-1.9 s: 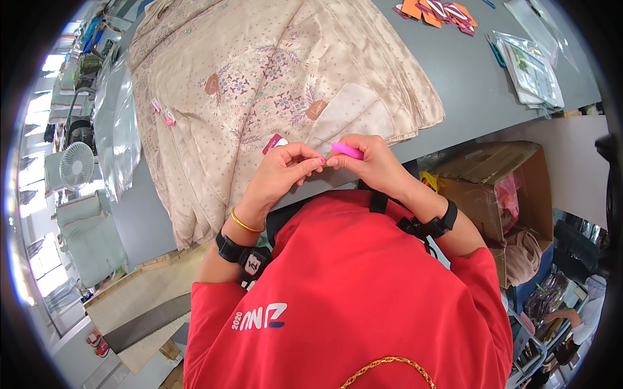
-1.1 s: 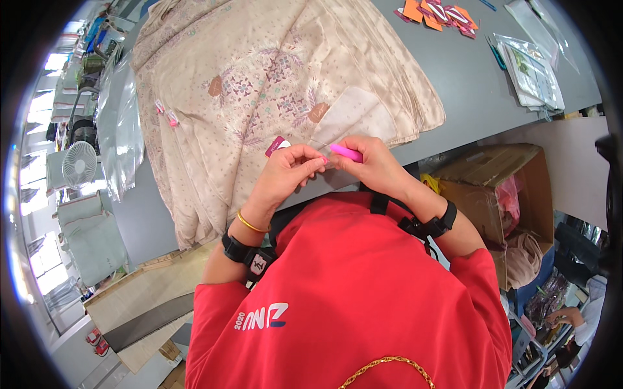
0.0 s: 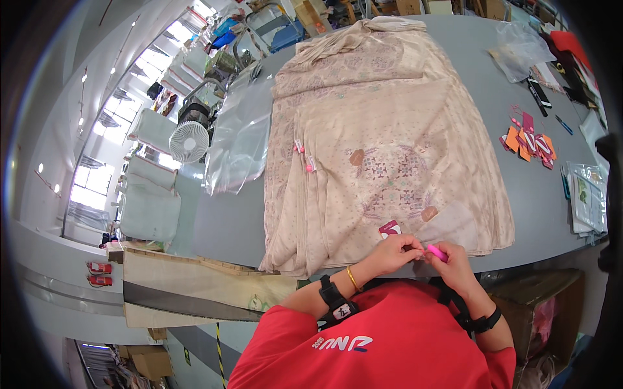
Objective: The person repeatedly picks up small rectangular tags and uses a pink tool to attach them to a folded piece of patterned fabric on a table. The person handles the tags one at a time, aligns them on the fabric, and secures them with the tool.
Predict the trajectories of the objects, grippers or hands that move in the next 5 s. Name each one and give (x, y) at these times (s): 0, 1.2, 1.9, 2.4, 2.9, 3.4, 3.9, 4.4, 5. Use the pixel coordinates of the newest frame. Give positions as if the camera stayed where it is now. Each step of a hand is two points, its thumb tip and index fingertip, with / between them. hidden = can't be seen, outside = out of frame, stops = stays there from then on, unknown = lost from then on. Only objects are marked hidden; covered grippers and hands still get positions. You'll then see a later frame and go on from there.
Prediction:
pink-handled hook tool: (437, 253) (458, 256) (473, 238) (470, 208) (477, 241) (488, 246) (485, 247) (472, 260) (459, 257)
beige patterned scarf: (391, 190) (411, 184) (396, 186) (395, 187) (392, 185) hidden hidden hidden hidden
beige patterned scarf: hidden hidden hidden hidden (439, 216) (410, 188) stops
magenta and orange tag set: (389, 230) (456, 199) (427, 196) (408, 195) (419, 194) hidden hidden hidden hidden
left hand: (420, 253)/(422, 253) (426, 245)/(443, 226) (388, 181)/(405, 186) (427, 229)/(423, 232) (372, 171)/(380, 170) (438, 253)/(445, 241) (435, 253)/(434, 249) (434, 247)/(432, 246) (433, 253)/(429, 250)
right hand: (428, 256)/(426, 254) (454, 253)/(453, 246) (465, 235)/(464, 227) (452, 211)/(457, 202) (469, 241)/(471, 241) (478, 246)/(480, 242) (480, 245)/(486, 242) (474, 263)/(476, 259) (451, 263)/(444, 251)

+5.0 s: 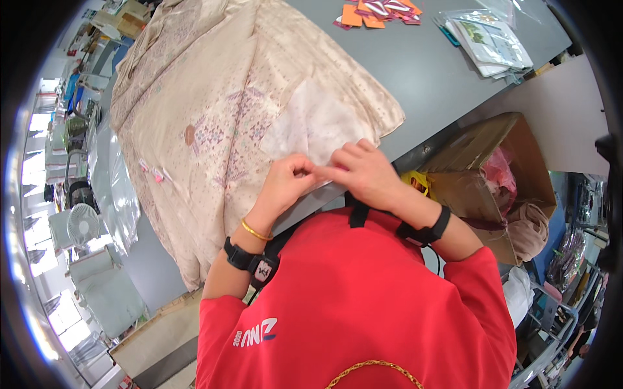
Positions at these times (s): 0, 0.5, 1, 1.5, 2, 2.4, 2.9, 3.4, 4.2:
pink-handled hook tool: (345, 167) (332, 171) (336, 180) hidden hidden hidden hidden (334, 165) (343, 167)
beige patterned scarf: (249, 131) (251, 127) (277, 131) (256, 125) (248, 126) (246, 131) stops
magenta and orange tag set: hidden (351, 16) (349, 13) (259, 129) (260, 133) (261, 138) (265, 144) (266, 140) (274, 141)
left hand: (318, 178)/(313, 177) (323, 184)/(330, 156) (348, 29)/(341, 18) (244, 128)/(239, 128) (292, 107)/(288, 102) (287, 166)/(296, 165) (297, 173)/(304, 163) (286, 176)/(292, 160) (298, 184)/(305, 163)
right hand: (343, 178)/(324, 172) (333, 182)/(317, 181) (339, 189)/(324, 190) (343, 180)/(330, 179) (343, 175)/(331, 174) (340, 175)/(330, 176) (331, 179)/(298, 174) (335, 170)/(307, 165) (350, 177)/(320, 166)

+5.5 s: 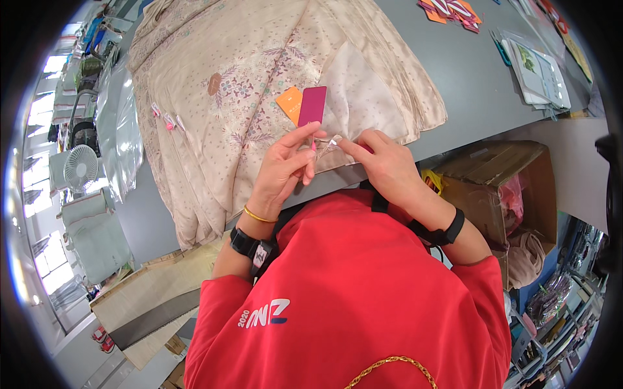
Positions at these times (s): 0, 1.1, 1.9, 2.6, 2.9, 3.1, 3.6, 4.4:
pink-handled hook tool: (366, 149) hidden (404, 155) (390, 137) (370, 146) (386, 146) (394, 159) (392, 155)
left hand: (312, 153)/(318, 125) (317, 155)/(326, 133) (345, 153)/(342, 151) (341, 151)/(340, 150) (322, 157)/(321, 147) (334, 167)/(332, 149) (341, 158)/(341, 155) (342, 158)/(341, 155)
right hand: (365, 162)/(340, 142) (384, 167)/(356, 146) (404, 168)/(385, 149) (380, 145)/(375, 135) (363, 151)/(366, 145) (380, 152)/(381, 146) (396, 163)/(398, 158) (395, 160)/(397, 155)

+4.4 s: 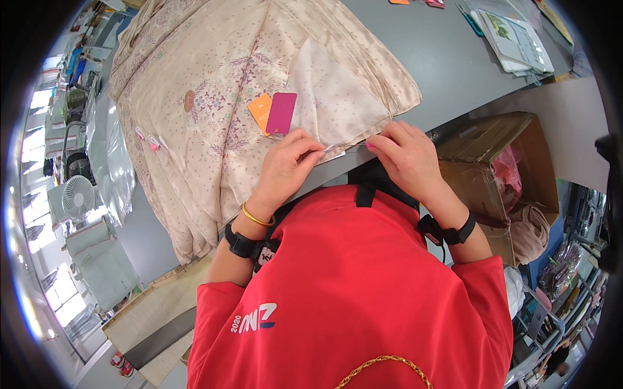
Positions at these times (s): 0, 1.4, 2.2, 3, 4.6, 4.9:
pink-handled hook tool: (370, 144) (372, 146) hidden (348, 142) stops
magenta and orange tag set: (274, 113) (274, 113) (274, 113) (266, 116) (276, 126) (276, 126)
right hand: (374, 149)/(375, 144) (379, 149)/(376, 143) (356, 155)/(341, 147) (348, 153)/(323, 144) stops

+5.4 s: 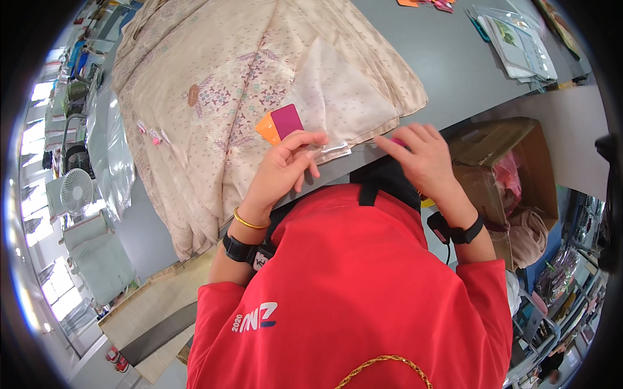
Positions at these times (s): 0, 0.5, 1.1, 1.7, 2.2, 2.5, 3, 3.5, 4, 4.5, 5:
pink-handled hook tool: (397, 142) (395, 145) (374, 135) (348, 157) (335, 159) (339, 156) (305, 90) (371, 128) (382, 118) (398, 134) (361, 95)
beige patterned scarf: (250, 92) (251, 93) (252, 94) (249, 98) (250, 97) (250, 97) (250, 98) (252, 95) (240, 108) (172, 149) hidden
magenta and orange tag set: (281, 124) (282, 123) (279, 124) (262, 148) (270, 151) (272, 150) (276, 154) hidden hidden hidden hidden
left hand: (313, 156)/(325, 140) (324, 152)/(323, 150) (319, 150)/(319, 149) (304, 169)/(307, 164) (310, 167)/(313, 162) (311, 168)/(315, 165) (323, 172)/(325, 170) (305, 169)/(305, 160) (328, 123)/(330, 107) (144, 108)/(143, 110) (315, 176)/(314, 165)
right hand: (397, 154)/(378, 140) (390, 164)/(376, 153) (351, 143)/(353, 147) (332, 165)/(336, 162) (325, 167)/(327, 165) (324, 168)/(330, 162) (288, 112)/(285, 80) (362, 134)/(358, 126) (364, 112)/(358, 106) (382, 138)/(380, 125) (347, 95)/(344, 93)

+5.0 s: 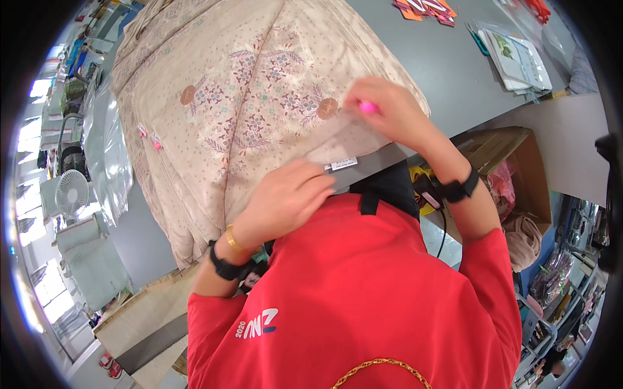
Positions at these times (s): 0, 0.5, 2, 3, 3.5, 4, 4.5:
pink-handled hook tool: (367, 107) (397, 135) hidden hidden hidden hidden hidden
beige patterned scarf: (258, 102) (259, 99) (265, 86) (274, 89) (257, 92) stops
magenta and orange tag set: hidden hidden hidden (251, 128) (254, 151) (259, 143) (265, 134)
left hand: (322, 185)/(321, 174) (327, 155)/(328, 153) (354, 91)/(353, 79) (276, 92)/(274, 92) (287, 90)/(280, 87) (296, 135)/(307, 123) (318, 153)/(327, 130)
right hand: (353, 106)/(350, 104) (392, 133)/(394, 128) (357, 178)/(341, 171) (352, 165)/(342, 161) (357, 158)/(347, 151) (356, 155)/(346, 147) (356, 153)/(344, 144)

